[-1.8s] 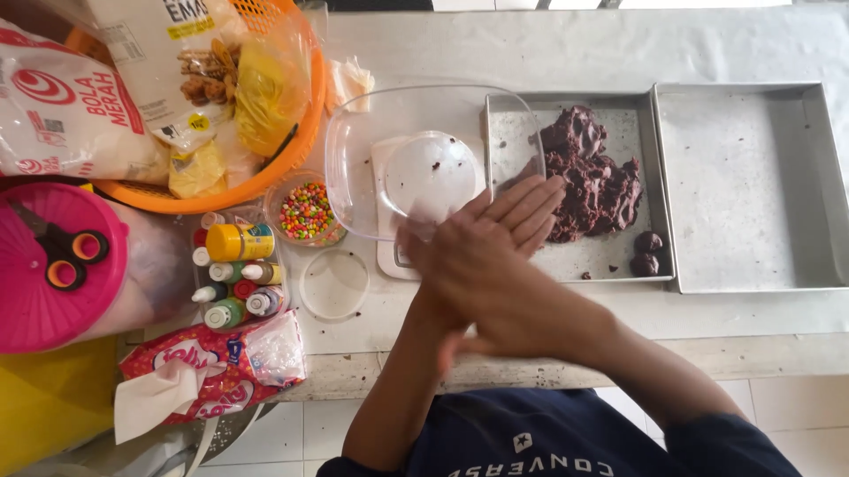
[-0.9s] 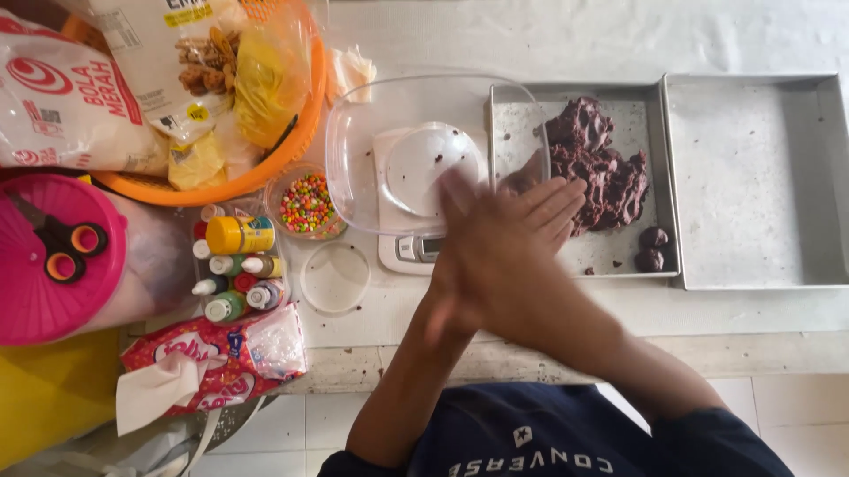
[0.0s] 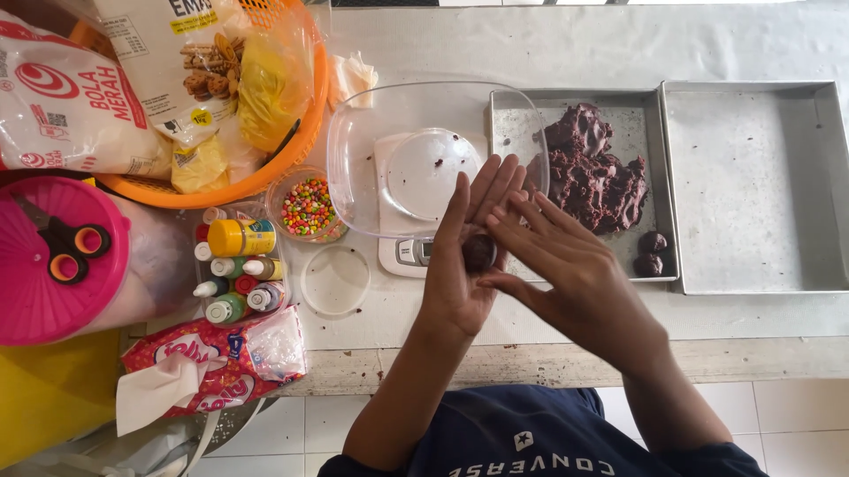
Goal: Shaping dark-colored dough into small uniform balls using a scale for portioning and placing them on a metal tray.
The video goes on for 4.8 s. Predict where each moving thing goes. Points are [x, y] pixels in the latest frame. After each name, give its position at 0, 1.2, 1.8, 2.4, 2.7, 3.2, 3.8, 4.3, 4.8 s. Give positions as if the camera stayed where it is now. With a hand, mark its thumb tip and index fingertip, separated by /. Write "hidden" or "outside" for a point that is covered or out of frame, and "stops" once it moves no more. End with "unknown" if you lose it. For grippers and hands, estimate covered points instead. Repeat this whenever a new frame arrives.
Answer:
dark dough ball: [478, 252] hidden [472, 275] [480, 176] [459, 182] stops
left hand: [461, 181]/[501, 155] [452, 192]/[482, 169] [452, 201]/[484, 166] [349, 218]/[366, 173] [331, 224]/[346, 184] [336, 218]/[350, 182] [332, 217]/[346, 187] [332, 218]/[344, 194] [323, 228]/[335, 199]
right hand: [485, 288]/[485, 225] [494, 289]/[463, 268] [506, 272]/[458, 263] [487, 193]/[472, 167] [460, 201]/[443, 180] [456, 198]/[433, 180] [589, 191]/[572, 139] [581, 181]/[576, 141] [474, 201]/[462, 170]

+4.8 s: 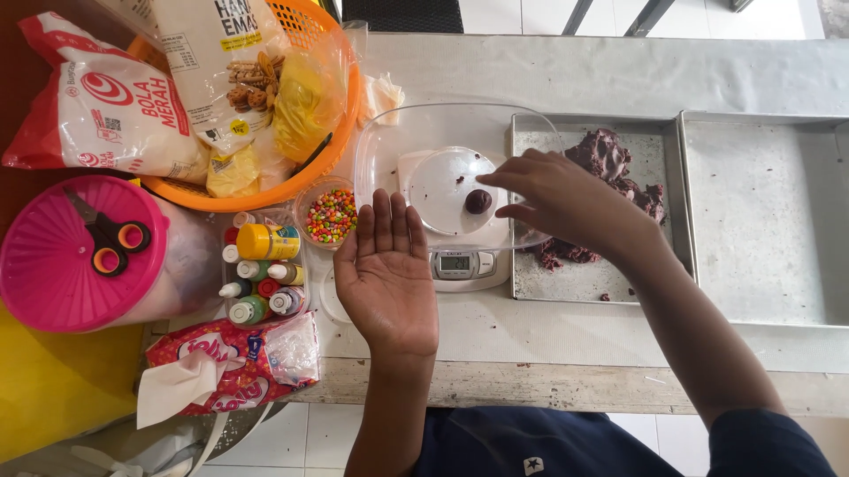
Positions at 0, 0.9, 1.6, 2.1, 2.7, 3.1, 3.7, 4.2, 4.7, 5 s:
dark dough ball: [478, 201] [482, 195] [465, 264] [467, 268] [470, 265] [433, 257] [438, 257] [464, 263] [467, 265] [471, 267]
left hand: [351, 236]/[364, 208] [367, 229]/[386, 195] [434, 208]/[477, 193] [447, 209]/[487, 192] [448, 205]/[483, 191] [399, 208]/[432, 187] [406, 206]/[438, 188] [443, 211]/[466, 190] [446, 209]/[478, 188] [454, 210]/[483, 191]
right hand: [496, 217]/[485, 188] [487, 216]/[478, 187] [481, 288]/[462, 249] [479, 285]/[472, 262] [489, 270]/[475, 256] [579, 222]/[576, 207] [600, 254]/[593, 245] [528, 309]/[526, 270] [483, 284]/[476, 253] [477, 284]/[477, 261]

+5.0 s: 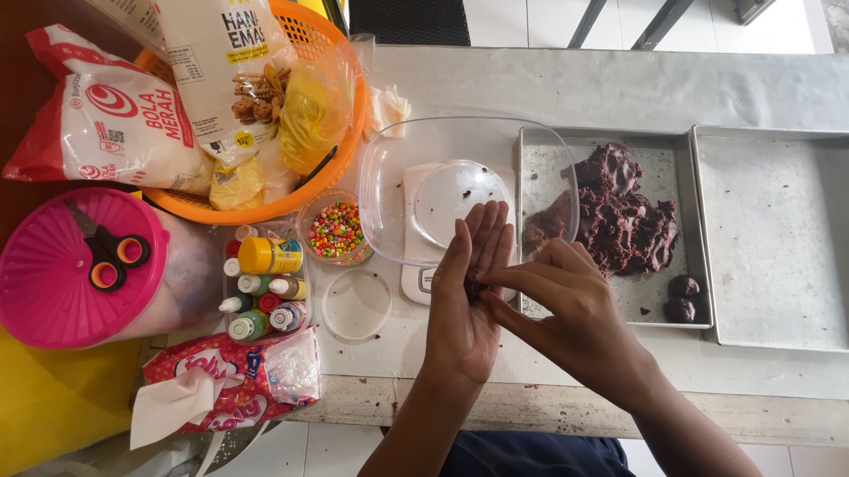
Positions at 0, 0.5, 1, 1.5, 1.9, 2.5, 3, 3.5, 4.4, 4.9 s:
dark dough ball: [475, 285] [479, 282] [470, 278] [470, 277] [470, 278] [472, 279] [473, 282] [482, 285] [498, 290] [495, 282]
left hand: [458, 225]/[488, 206] [462, 224]/[492, 206] [449, 225]/[476, 208] [449, 225]/[476, 208] [452, 225]/[478, 208] [452, 227]/[477, 209] [448, 226]/[483, 212] [478, 234]/[533, 221] [503, 243]/[525, 214] [490, 237]/[507, 206]
right hand: [481, 301]/[481, 278] [492, 303]/[489, 282] [549, 289]/[546, 264] [619, 272]/[617, 247] [620, 276]/[619, 264] [616, 278]/[619, 272] [596, 291]/[599, 272] [512, 312]/[491, 290] [508, 344]/[504, 283] [511, 358]/[502, 271]

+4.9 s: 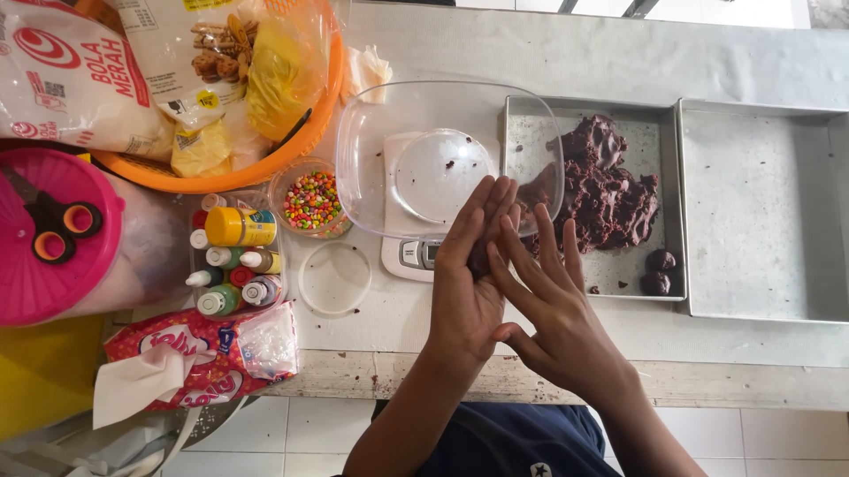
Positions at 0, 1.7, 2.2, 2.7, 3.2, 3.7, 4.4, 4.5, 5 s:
dark dough ball: [480, 258] hidden hidden hidden [480, 258] [486, 180] [456, 185] stops
left hand: [475, 211]/[494, 179] [488, 263]/[508, 198] [502, 218]/[556, 200] [461, 218]/[537, 186] [461, 200]/[507, 170] [324, 240]/[334, 224] [321, 237]/[329, 234] [323, 236]/[331, 234] [319, 243]/[328, 237]
right hand: [495, 335]/[488, 247] [453, 398]/[443, 247] [463, 312]/[480, 174] [456, 417]/[421, 243] [501, 273]/[468, 245] [486, 197]/[478, 170] [471, 190]/[460, 169] [480, 184]/[469, 172] [473, 185]/[463, 172]

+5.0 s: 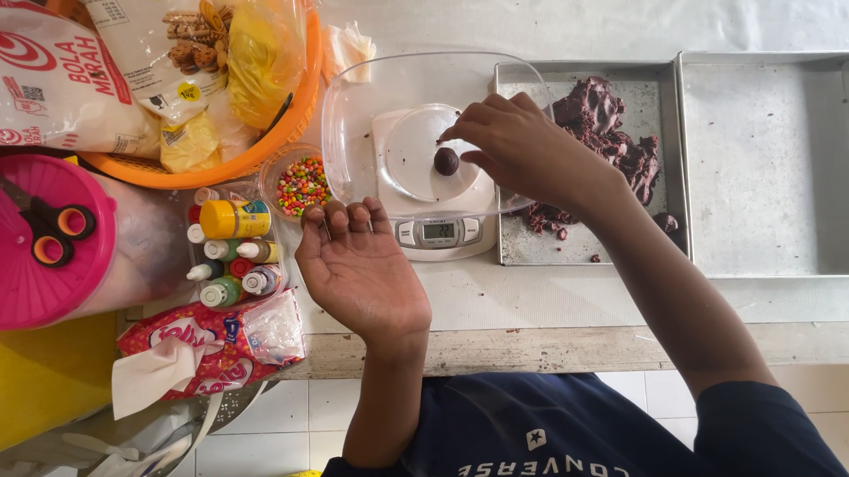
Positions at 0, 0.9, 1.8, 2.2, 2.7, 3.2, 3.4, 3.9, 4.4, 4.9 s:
dark dough ball: [446, 160] [450, 154] [435, 229] [441, 228] [430, 227] [431, 224] [434, 224] [527, 249] hidden hidden
left hand: [308, 230]/[316, 222] [327, 222]/[338, 197] [393, 179]/[433, 146] [402, 176]/[439, 147] [391, 178]/[425, 150] [394, 178]/[422, 151] [398, 176]/[426, 149] [515, 188]/[551, 162] [491, 228]/[524, 169] [470, 177]/[518, 153]
right hand: [462, 159]/[451, 146] [451, 180]/[445, 145] [442, 249]/[433, 221] [446, 236]/[438, 217] [501, 197]/[495, 186] [578, 206]/[584, 184] [590, 214]/[584, 203] [564, 264]/[575, 136] [443, 311]/[409, 195] [468, 239]/[434, 144]

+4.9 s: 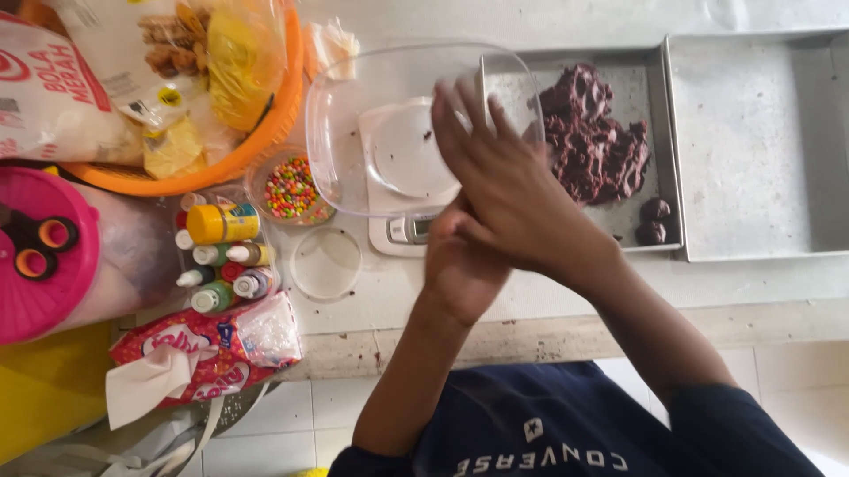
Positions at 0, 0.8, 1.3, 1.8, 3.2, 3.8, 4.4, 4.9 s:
dark dough ball: hidden hidden [455, 231] [533, 219] [436, 152] stops
left hand: [457, 175]/[503, 148] [431, 187]/[489, 144] [434, 172]/[470, 144] [426, 167]/[481, 132] [311, 198]/[329, 186] stops
right hand: [456, 236]/[417, 142] [435, 299]/[395, 180] [470, 223]/[457, 153] [532, 242]/[536, 200] [444, 164]/[435, 133] [457, 163]/[445, 127] [453, 167]/[439, 130] [449, 174]/[425, 142]

